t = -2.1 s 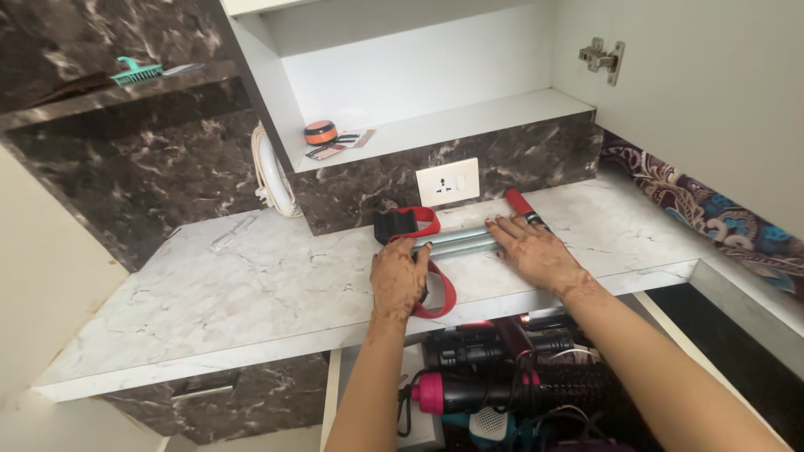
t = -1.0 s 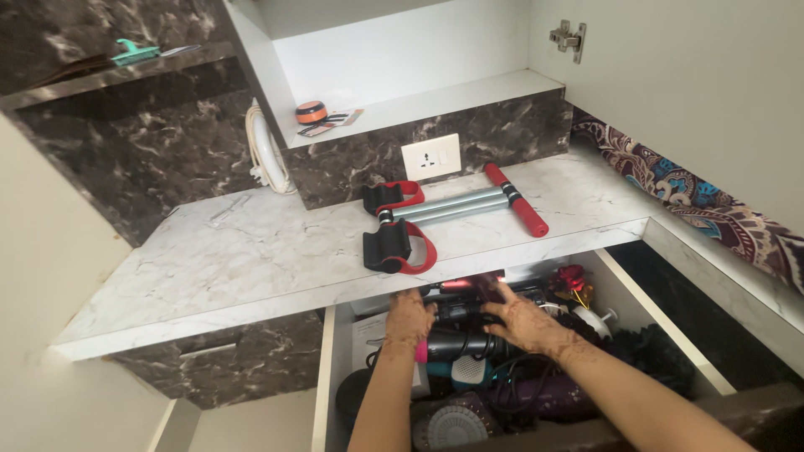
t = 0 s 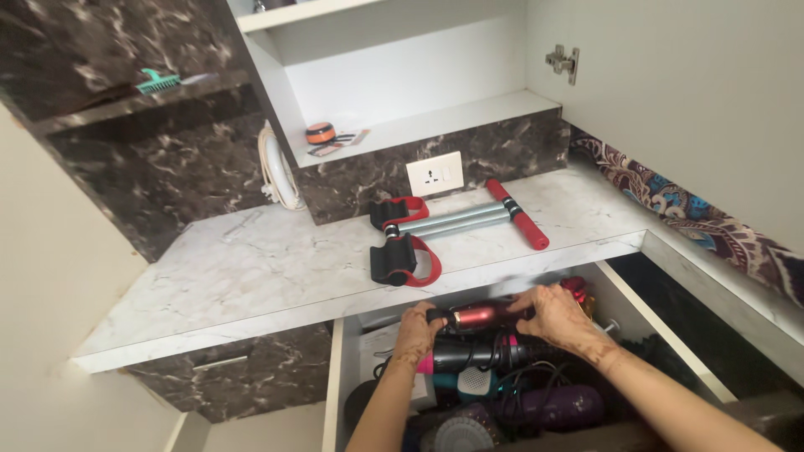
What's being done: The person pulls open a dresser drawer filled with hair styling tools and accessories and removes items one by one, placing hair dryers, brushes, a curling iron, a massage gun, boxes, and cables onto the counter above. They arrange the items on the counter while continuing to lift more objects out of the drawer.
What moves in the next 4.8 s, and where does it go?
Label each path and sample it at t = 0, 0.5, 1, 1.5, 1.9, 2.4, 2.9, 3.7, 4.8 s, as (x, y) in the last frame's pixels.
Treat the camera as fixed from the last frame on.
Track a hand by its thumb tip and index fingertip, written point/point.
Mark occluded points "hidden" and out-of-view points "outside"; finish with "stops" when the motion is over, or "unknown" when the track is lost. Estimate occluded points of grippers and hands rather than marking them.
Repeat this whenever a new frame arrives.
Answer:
red massage gun: (487, 314) (517, 322) (464, 196) (456, 196) (456, 192) (455, 192) stops
left hand: (449, 321)/(434, 305) (439, 314)/(420, 296) (412, 224)/(391, 209) (405, 222)/(399, 208) (401, 216)/(398, 191) (401, 229)/(396, 192) (412, 223)/(406, 201) (462, 360)/(466, 329) (445, 370)/(449, 339)
right hand: (521, 326)/(515, 307) (547, 313)/(531, 281) (498, 231)/(493, 208) (479, 237)/(478, 221) (477, 235)/(474, 217) (474, 229)/(474, 210) (481, 230)/(475, 206) (528, 332)/(518, 324) (561, 374)/(532, 315)

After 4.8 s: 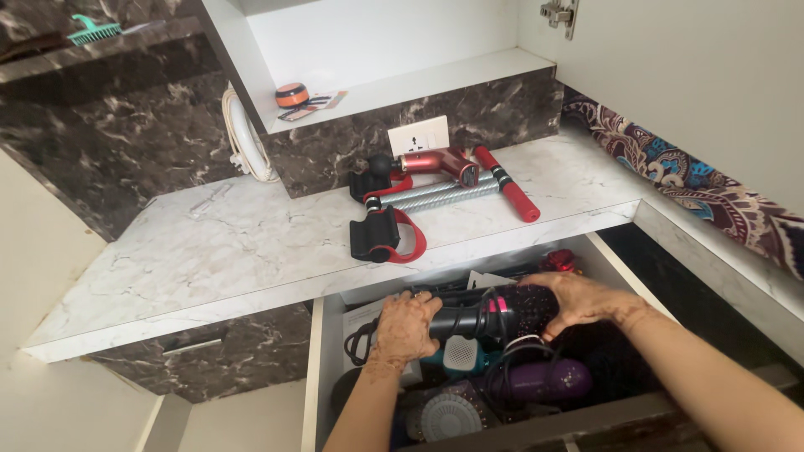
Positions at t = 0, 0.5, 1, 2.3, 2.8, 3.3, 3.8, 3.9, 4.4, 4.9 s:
black and pink hair dryer brush: (477, 318) (480, 273) (457, 217) (257, 224) (270, 219) (267, 217) (249, 218) stops
left hand: (430, 343)/(433, 312) (430, 306)/(428, 265) (406, 263)/(401, 215) (241, 262)/(224, 221) (241, 245)/(244, 215) (237, 250)/(239, 213) (292, 229)/(282, 207) (317, 222)/(311, 204) (436, 323)/(437, 312) (411, 325)/(411, 279)
right hand: (548, 343)/(519, 285) (611, 205)/(573, 210) (539, 199)/(500, 205) (332, 192)/(329, 200) (334, 196)/(334, 207) (325, 244)/(339, 218) (333, 223)/(327, 214) (348, 223)/(339, 221) (501, 300)/(491, 302) (530, 301)/(517, 285)

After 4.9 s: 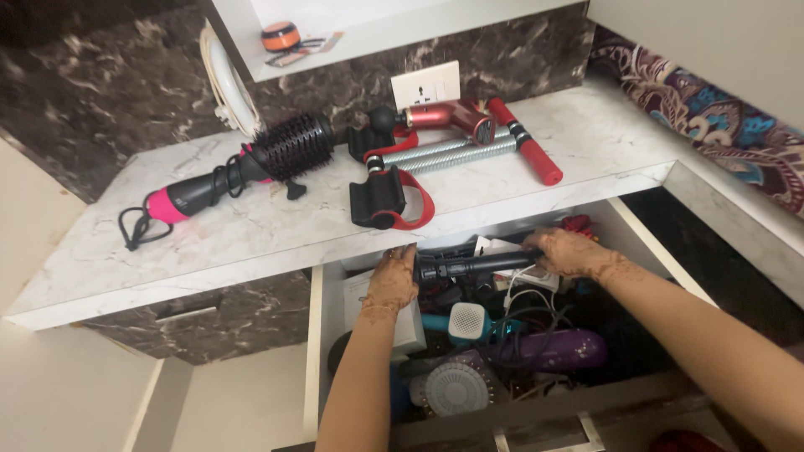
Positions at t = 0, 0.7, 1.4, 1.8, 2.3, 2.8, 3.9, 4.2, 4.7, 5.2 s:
long black flashlight: (471, 265) (475, 274) (492, 283) (426, 245) (265, 209) (246, 219) (250, 199) (252, 200) (249, 202) (228, 216)
left hand: (412, 286)/(412, 239) (422, 311)/(415, 258) (430, 324)/(425, 284) (340, 300)/(339, 251) (174, 233)/(177, 213) (170, 239)/(170, 224) (204, 237)/(188, 241) (211, 239)/(181, 234) (215, 230)/(166, 217) (189, 239)/(156, 221)
right hand: (536, 262)/(523, 245) (547, 280)/(528, 258) (573, 269)/(554, 253) (533, 219)/(510, 198) (361, 184)/(349, 158) (340, 198)/(331, 176) (351, 174)/(329, 158) (358, 171)/(335, 146) (395, 174)/(382, 155) (316, 220)/(293, 206)

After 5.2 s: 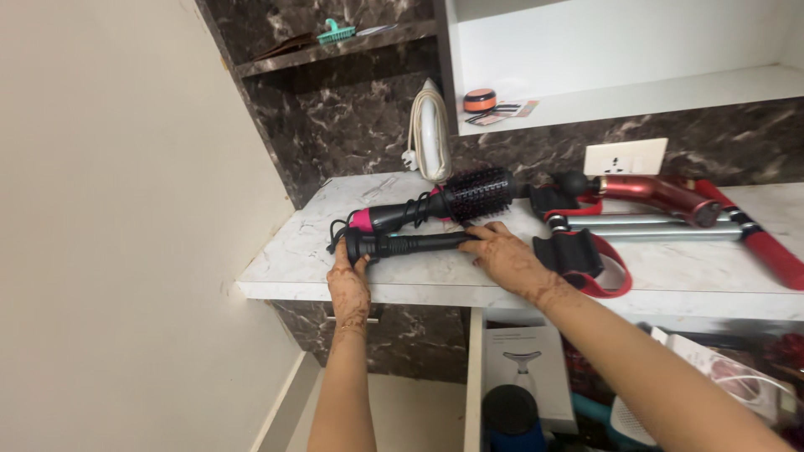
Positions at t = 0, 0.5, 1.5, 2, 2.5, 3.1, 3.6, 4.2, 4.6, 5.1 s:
long black flashlight: (406, 244) (372, 253) (376, 239) (375, 235) (373, 236) (353, 238) stops
small white and pink box: (726, 374) (726, 374) (726, 374) (726, 374) (726, 374) (726, 374) (702, 380) (711, 406) (708, 397) (751, 379)
left hand: (366, 256)/(347, 235) (324, 268)/(314, 261) (333, 269)/(301, 258) (333, 265)/(298, 251) (336, 264)/(310, 250) (622, 385)/(618, 378) (660, 371)/(669, 345) (660, 421)/(664, 367) (655, 416)/(658, 356) (670, 367)/(711, 332)
right hand: (476, 264)/(459, 247) (435, 259)/(418, 241) (442, 243)/(429, 224) (468, 241)/(458, 226) (478, 246)/(468, 234) (700, 373)/(680, 364) (724, 373)/(709, 363) (717, 402)/(713, 381) (732, 411)/(714, 380) (775, 384)/(763, 372)

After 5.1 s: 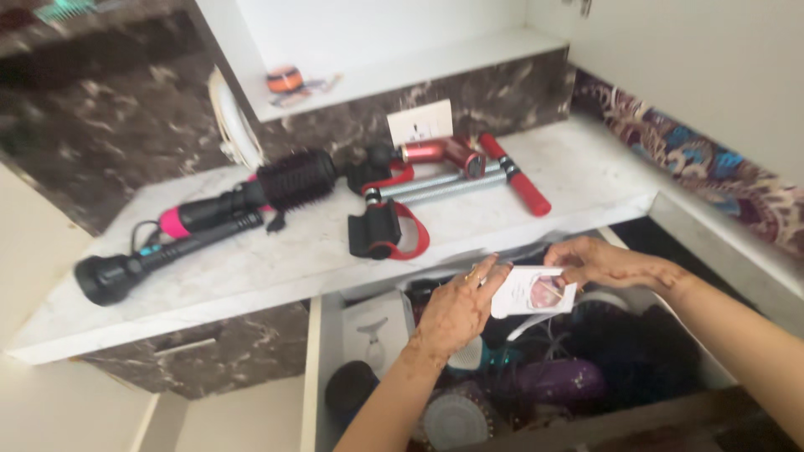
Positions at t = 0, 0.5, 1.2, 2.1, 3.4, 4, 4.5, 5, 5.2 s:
small white and pink box: (531, 291) (557, 138) (535, 162) (512, 138) stops
gold patterned flat box: (522, 291) (522, 291) (522, 291) (522, 291) (517, 307) (520, 309) (514, 288) (543, 168) (545, 151)
left hand: (484, 298)/(506, 261) (529, 207)/(508, 165) (560, 205)/(541, 182) (522, 237)/(520, 228) (501, 317)/(487, 311) (498, 320)/(491, 312) (482, 291)/(482, 288) (517, 186)/(508, 171) (548, 187)/(538, 162)
right hand: (558, 287)/(553, 279) (591, 156)/(582, 150) (552, 168)/(566, 168) (576, 168)/(573, 156) (540, 310)/(520, 271) (541, 310)/(536, 297) (540, 288)/(538, 277) (569, 176)/(563, 172) (567, 163)/(560, 161)

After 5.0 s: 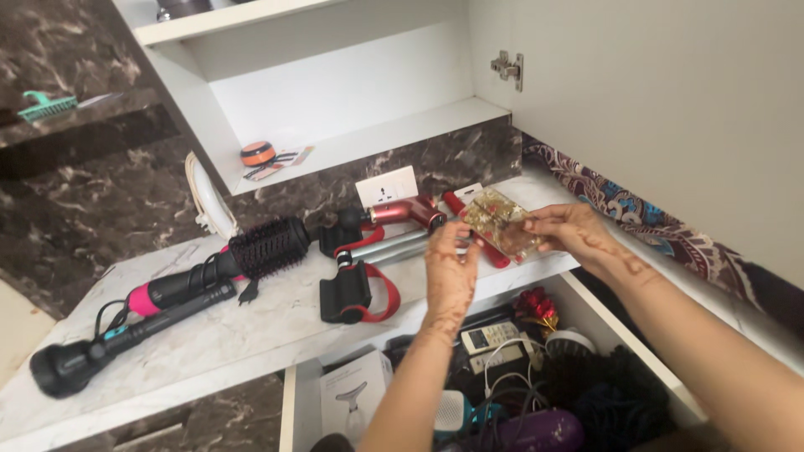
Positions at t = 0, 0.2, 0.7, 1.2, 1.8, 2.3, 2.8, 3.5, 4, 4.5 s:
gold patterned flat box: (501, 223) (502, 207) (498, 211) stops
black power adapter with cable: hidden hidden hidden hidden hidden (435, 386) (442, 390) (444, 387) (440, 353) (330, 255)
left hand: (480, 241)/(470, 227) (509, 239)/(497, 218) (504, 239)/(503, 235) (505, 237)/(505, 222) (438, 354)/(438, 351) (428, 412)/(419, 377) (440, 411)/(429, 379) (442, 410)/(433, 380) (445, 375)/(438, 343) (328, 272)/(312, 246)
right hand: (528, 227)/(523, 223) (526, 214)/(520, 213) (518, 232)/(517, 211) (511, 226)/(519, 208) (510, 276)/(499, 274) (455, 386)/(433, 369) (456, 402)/(434, 384) (461, 405)/(448, 376) (470, 361)/(449, 340) (360, 267)/(342, 239)

